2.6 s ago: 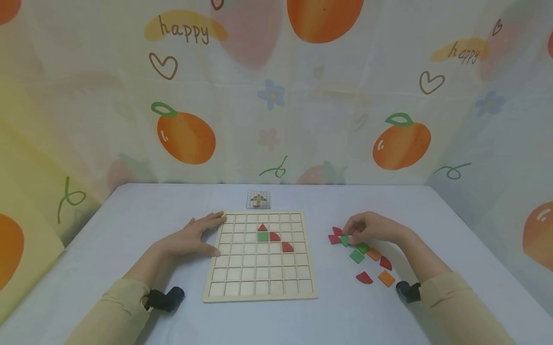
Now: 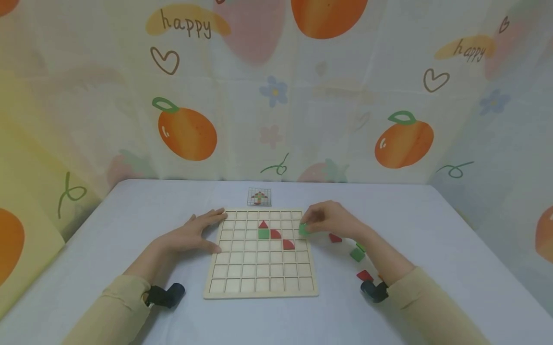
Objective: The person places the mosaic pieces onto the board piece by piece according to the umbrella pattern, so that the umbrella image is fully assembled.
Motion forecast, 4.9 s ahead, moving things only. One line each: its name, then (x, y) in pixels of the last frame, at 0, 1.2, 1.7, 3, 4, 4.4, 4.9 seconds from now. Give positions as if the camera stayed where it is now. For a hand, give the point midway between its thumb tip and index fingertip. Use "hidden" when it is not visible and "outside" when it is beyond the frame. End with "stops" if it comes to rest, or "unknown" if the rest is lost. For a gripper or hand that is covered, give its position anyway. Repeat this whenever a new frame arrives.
green square tile: (304, 231) (277, 240) (277, 243) stops
right hand: (298, 227) (272, 236) (271, 239) (274, 235) (319, 220) (346, 230) (364, 243)

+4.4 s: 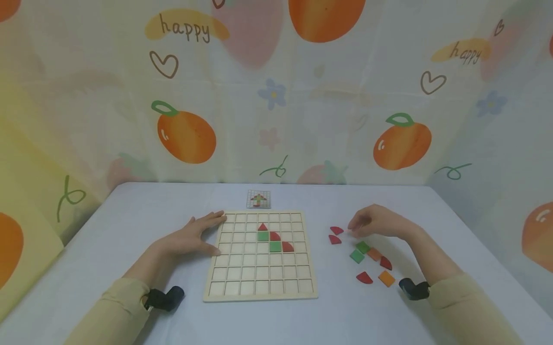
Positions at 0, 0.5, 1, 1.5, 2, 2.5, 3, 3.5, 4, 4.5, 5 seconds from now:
orange square tile: (374, 254) (374, 254) (374, 253) (374, 254) (376, 253) (376, 252) (373, 240) (329, 233) (295, 234) (276, 232) (263, 238)
right hand: (345, 232) (363, 244) (366, 251) (367, 253) (368, 252) (367, 252) (362, 239) (321, 232) (287, 231) (272, 230) (256, 236)

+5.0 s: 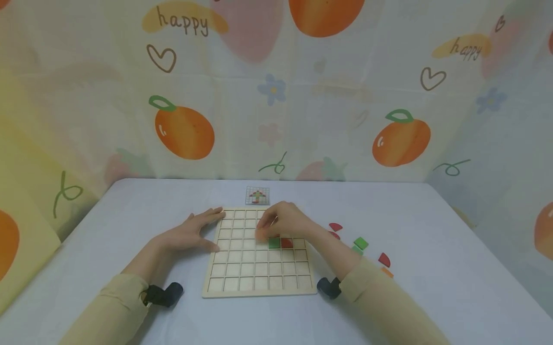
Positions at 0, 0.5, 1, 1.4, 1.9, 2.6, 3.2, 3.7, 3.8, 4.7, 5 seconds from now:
right hand: (255, 232) (256, 238) (257, 239) (257, 237) (272, 221) (310, 211) (341, 220) (353, 231) (353, 233) (354, 243) (355, 242)

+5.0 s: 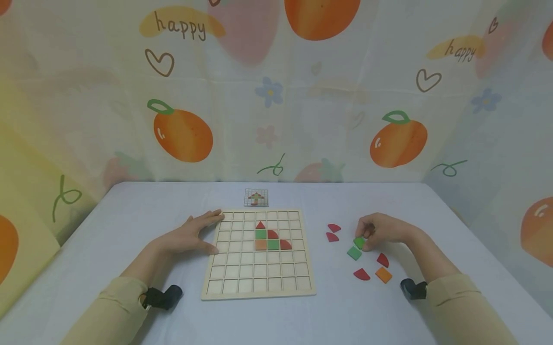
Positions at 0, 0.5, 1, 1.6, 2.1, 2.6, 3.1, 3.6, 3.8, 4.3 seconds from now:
lime green square tile: (360, 242) (360, 237) (350, 230) (315, 226) (280, 228) (258, 231) (247, 240) (248, 245) stops
right hand: (354, 243) (353, 236) (345, 226) (310, 224) (277, 225) (254, 227) (243, 235) (244, 240) stops

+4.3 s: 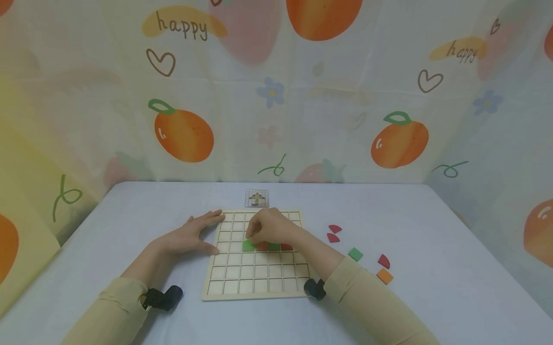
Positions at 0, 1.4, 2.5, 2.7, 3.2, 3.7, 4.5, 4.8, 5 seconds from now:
red quarter-circle tile: (334, 228) (334, 228) (334, 228) (334, 227) (333, 227) (334, 225) (316, 212) (301, 212) (293, 215)
right hand: (245, 239) (298, 209) (328, 226) (328, 227) (329, 228) (329, 227) (310, 211) (294, 213) (286, 216)

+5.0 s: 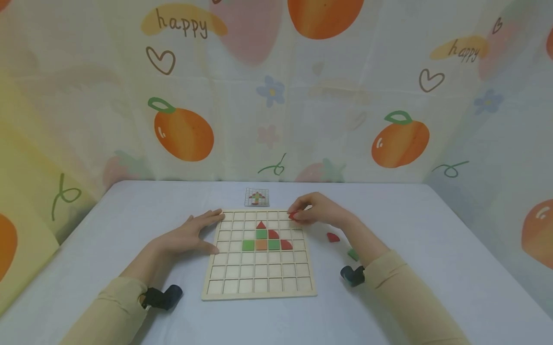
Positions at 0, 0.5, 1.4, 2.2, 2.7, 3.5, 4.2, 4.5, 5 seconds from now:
red quarter-circle tile: (293, 215) (274, 216) (248, 228) (249, 235) stops
right hand: (286, 215) (268, 215) (243, 224) (245, 230) (246, 230) (264, 215) (316, 224) (324, 230) (327, 236)

